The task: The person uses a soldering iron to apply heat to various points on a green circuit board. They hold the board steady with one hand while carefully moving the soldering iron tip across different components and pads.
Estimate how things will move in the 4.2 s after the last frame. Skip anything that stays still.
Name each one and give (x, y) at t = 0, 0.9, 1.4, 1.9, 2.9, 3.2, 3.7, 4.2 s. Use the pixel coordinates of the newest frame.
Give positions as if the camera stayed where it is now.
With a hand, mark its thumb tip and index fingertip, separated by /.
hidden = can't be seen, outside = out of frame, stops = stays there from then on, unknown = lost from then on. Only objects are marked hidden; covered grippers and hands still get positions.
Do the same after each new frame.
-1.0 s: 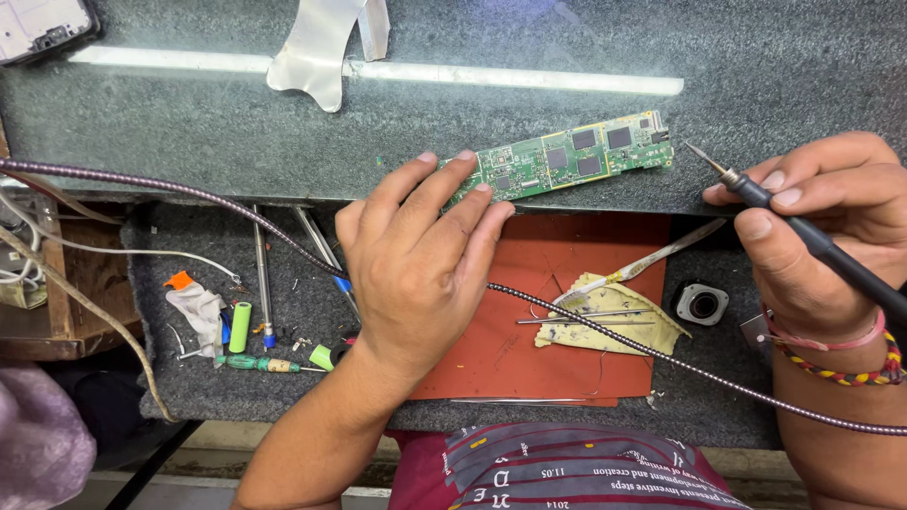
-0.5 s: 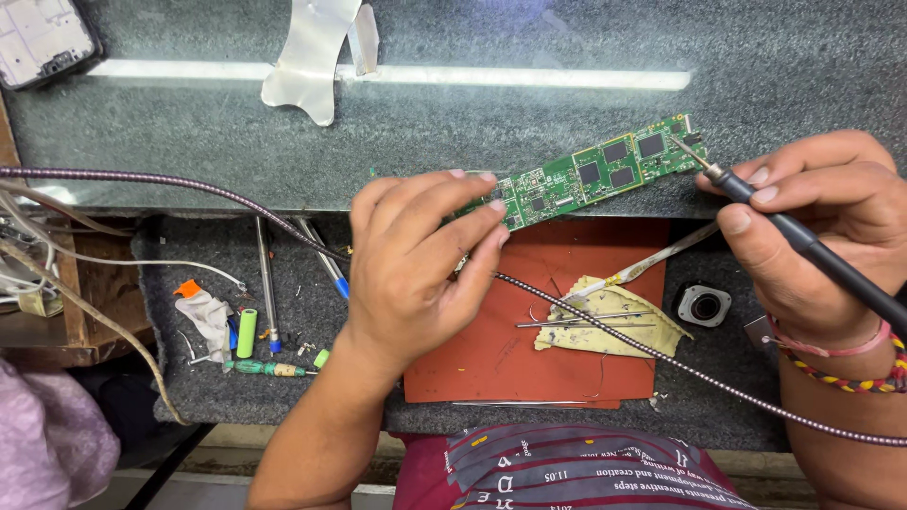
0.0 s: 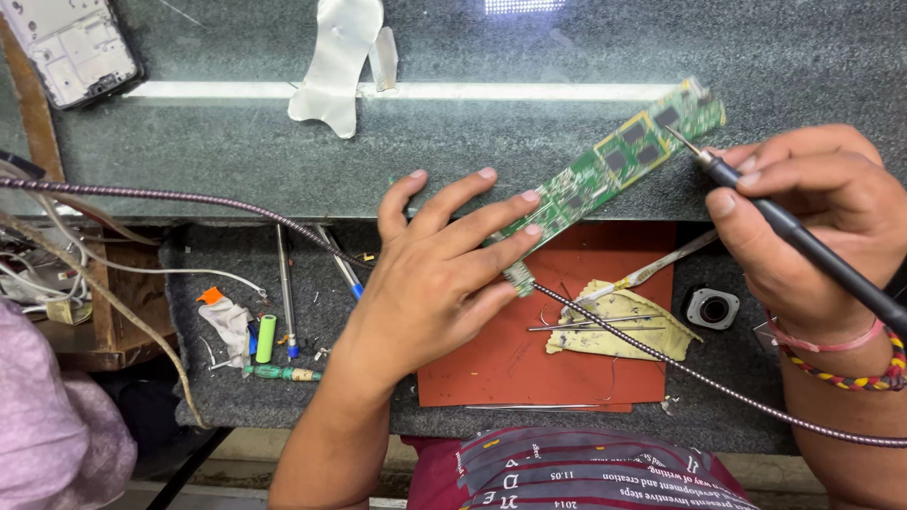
green circuit board: (602, 174) (589, 125) (589, 125) (588, 125) (601, 187) (598, 186) (587, 210) (584, 211)
black soldering iron with braided cord: (787, 227) (691, 278) (690, 279) (689, 278) (733, 283) (700, 278) (685, 277) (679, 281)
left hand: (516, 293)/(536, 236) (544, 270)/(539, 220) (542, 269)/(539, 220) (545, 271)/(538, 219) (493, 249)/(524, 201) (493, 251)/(522, 201) (490, 248)/(522, 212) (490, 246)/(522, 211)
right hand: (717, 199)/(748, 189) (622, 254)/(648, 246) (622, 255)/(646, 248) (622, 251)/(646, 244) (662, 257)/(698, 250) (623, 258)/(650, 246) (615, 255)/(633, 246) (613, 273)/(622, 255)

